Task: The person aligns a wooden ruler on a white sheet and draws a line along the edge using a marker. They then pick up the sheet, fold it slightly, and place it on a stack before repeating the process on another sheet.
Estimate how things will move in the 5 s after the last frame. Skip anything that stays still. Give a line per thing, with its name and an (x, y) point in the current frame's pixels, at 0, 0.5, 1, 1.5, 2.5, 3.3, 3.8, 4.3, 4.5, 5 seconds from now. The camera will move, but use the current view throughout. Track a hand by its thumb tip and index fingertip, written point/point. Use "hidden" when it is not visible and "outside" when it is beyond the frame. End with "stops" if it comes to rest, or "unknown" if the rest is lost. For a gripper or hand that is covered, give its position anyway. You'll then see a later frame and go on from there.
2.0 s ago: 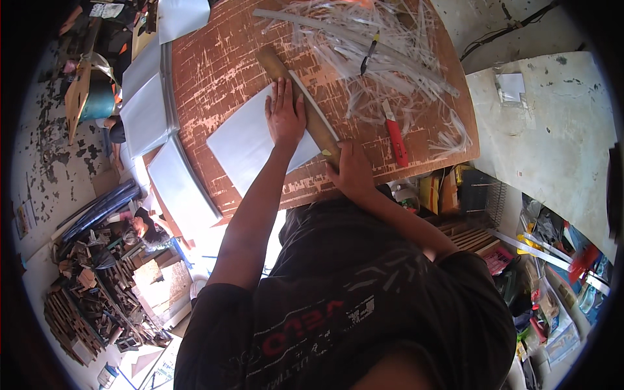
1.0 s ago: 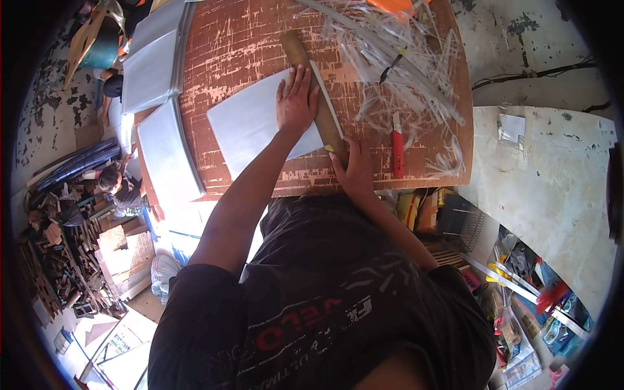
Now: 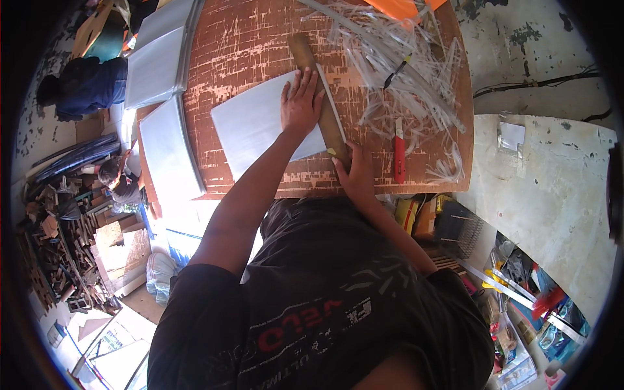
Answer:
left hand: (321, 90)/(314, 69) (321, 91)/(315, 69) (320, 89)/(314, 67) (242, 160)/(227, 131) (243, 176)/(226, 150) (322, 103)/(313, 76) stops

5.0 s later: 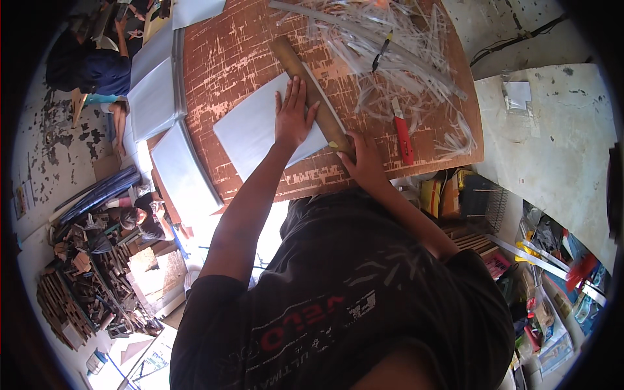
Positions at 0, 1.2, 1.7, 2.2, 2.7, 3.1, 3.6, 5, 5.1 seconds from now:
red utility knife: (403, 136) (401, 129) (404, 131) (433, 140) (385, 139) (327, 82) hidden (363, 157) (362, 154)
right hand: (343, 150)/(350, 130) (394, 130)/(408, 117) (399, 135)/(411, 121) (425, 135)/(430, 129) (378, 126)/(381, 131) (324, 80)/(332, 80) (308, 79)/(320, 77) (360, 155)/(368, 152) (359, 149)/(367, 145)

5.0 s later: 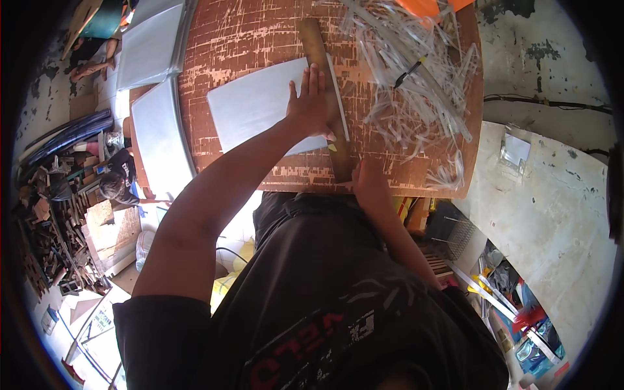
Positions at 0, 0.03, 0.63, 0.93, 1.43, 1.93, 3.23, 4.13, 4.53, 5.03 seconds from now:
red utility knife: (358, 167) (358, 163) (332, 64) (338, 95) (346, 151) (358, 161) (340, 107) (330, 59) (335, 75) (358, 173)
right hand: (355, 163)/(362, 161) (356, 157)/(363, 155) (326, 66)/(336, 68) (325, 72)/(336, 72) (342, 149)/(351, 145) (355, 160)/(363, 157) (331, 110)/(341, 113) (323, 60)/(333, 67) (328, 74)/(337, 80) (354, 167)/(363, 170)

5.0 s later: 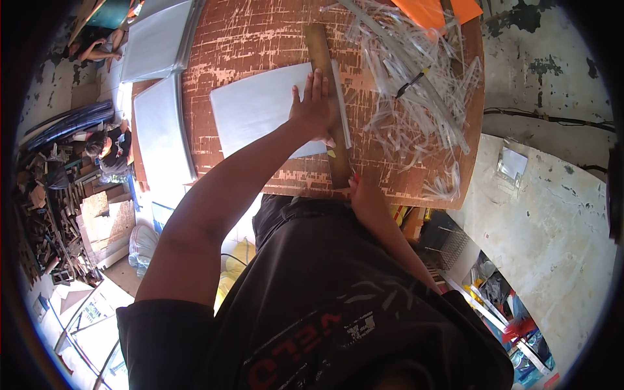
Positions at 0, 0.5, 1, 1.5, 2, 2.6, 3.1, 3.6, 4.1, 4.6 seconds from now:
red utility knife: (355, 180) (340, 66) (335, 82) (356, 112) (340, 69) (337, 69) (333, 76) (348, 109) (409, 137) (341, 151)
right hand: (351, 174)/(360, 177) (334, 66)/(342, 73) (326, 82)/(335, 87) (353, 112)/(361, 115) (336, 67)/(344, 75) (333, 69)/(343, 75) (327, 75)/(336, 78) (343, 110)/(350, 114) (405, 131)/(407, 136) (328, 160)/(351, 144)

